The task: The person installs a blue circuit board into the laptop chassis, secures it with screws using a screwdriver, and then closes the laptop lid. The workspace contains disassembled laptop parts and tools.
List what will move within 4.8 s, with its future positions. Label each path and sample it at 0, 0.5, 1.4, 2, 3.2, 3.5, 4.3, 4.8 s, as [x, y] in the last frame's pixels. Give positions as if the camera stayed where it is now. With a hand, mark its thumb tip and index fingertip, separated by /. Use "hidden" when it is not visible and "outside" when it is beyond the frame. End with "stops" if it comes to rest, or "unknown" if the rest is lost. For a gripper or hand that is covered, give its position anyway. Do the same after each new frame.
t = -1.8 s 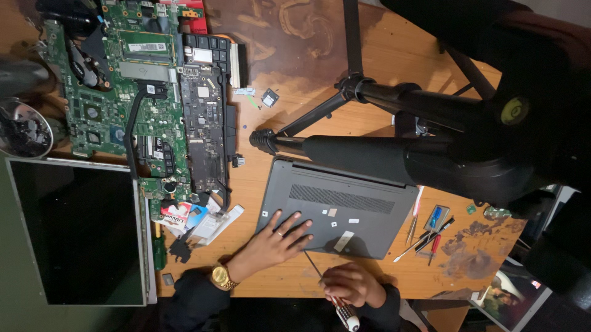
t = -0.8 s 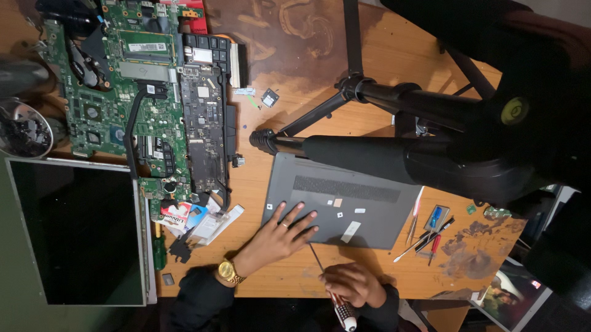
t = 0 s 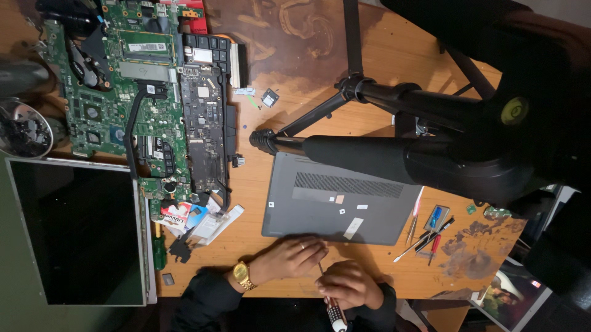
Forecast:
screwdriver with red and white patterned handle: [331, 301] [330, 299] [330, 296] [327, 296] [328, 299] [328, 301] [298, 299] [284, 292]
left hand: [316, 258]/[319, 250] [317, 265]/[317, 258] [315, 264]/[315, 256] [312, 262]/[318, 253] [315, 260]/[315, 252] [314, 262]/[316, 253] [280, 258]/[282, 256] [269, 253]/[271, 250]
right hand: [322, 297]/[324, 288] [321, 303]/[330, 288] [317, 297]/[326, 286] [320, 290]/[321, 284] [319, 294]/[322, 286] [318, 300]/[323, 289] [287, 299]/[287, 288] [280, 286]/[278, 278]

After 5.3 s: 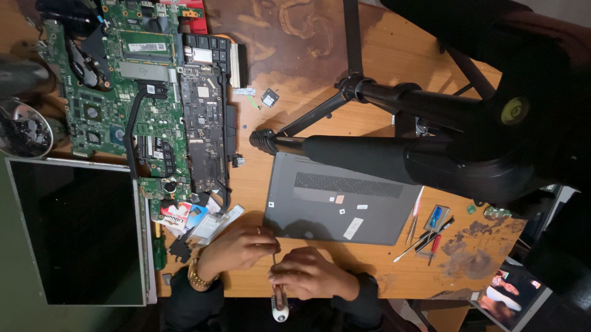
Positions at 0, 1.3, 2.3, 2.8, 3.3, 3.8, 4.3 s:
screwdriver with red and white patterned handle: [278, 290] [284, 291] [290, 257] [280, 252] [280, 259] [283, 264] [284, 264]
left hand: [267, 253]/[274, 251] [269, 258]/[272, 255] [264, 221]/[268, 213] [278, 221]/[277, 212] [277, 219]/[275, 206] [277, 224]/[273, 213] [277, 226]/[276, 214]
right hand: [277, 289]/[275, 279] [279, 285]/[277, 279] [276, 254]/[283, 244] [280, 250]/[281, 240] [280, 251]/[278, 247] [274, 256]/[277, 248] [271, 264]/[281, 249]

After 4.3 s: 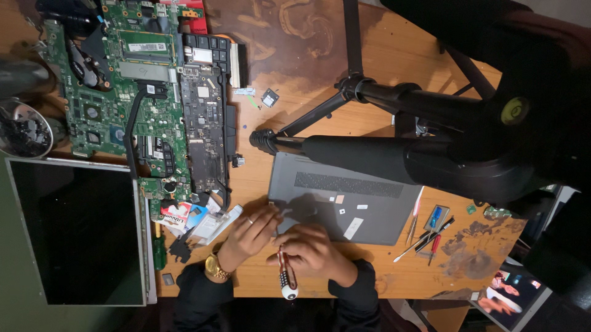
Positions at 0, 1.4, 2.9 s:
screwdriver with red and white patterned handle: [284, 264] [332, 289] [384, 259]
left hand: [277, 226]/[276, 215] [302, 238]/[304, 231] [344, 224]/[349, 221]
right hand: [271, 264]/[281, 249] [317, 280]/[323, 268] [368, 250]/[374, 240]

